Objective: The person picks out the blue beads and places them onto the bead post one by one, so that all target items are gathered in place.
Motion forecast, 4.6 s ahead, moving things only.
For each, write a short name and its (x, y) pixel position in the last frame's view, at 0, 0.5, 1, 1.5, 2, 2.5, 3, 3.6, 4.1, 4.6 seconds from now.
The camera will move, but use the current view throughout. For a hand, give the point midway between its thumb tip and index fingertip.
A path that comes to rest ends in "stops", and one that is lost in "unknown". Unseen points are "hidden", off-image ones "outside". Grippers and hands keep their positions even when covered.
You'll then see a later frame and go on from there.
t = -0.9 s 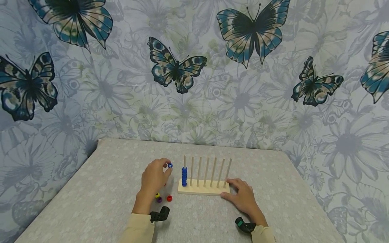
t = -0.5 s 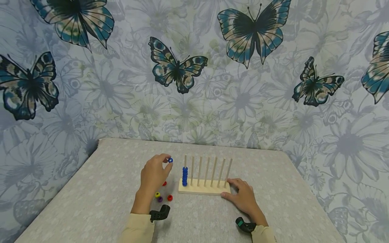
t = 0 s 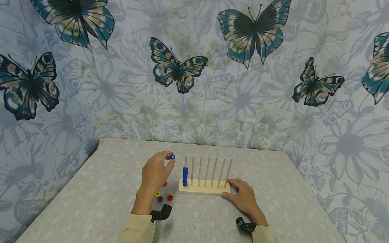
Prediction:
blue bead: (173, 157) (175, 154) (178, 152) (182, 153) (184, 153) (186, 155) (186, 155) (186, 156) (186, 159) (186, 166)
left hand: (169, 157) (171, 154) (174, 152) (178, 152) (180, 153) (182, 154) (183, 154) (183, 156) (182, 156) (179, 154)

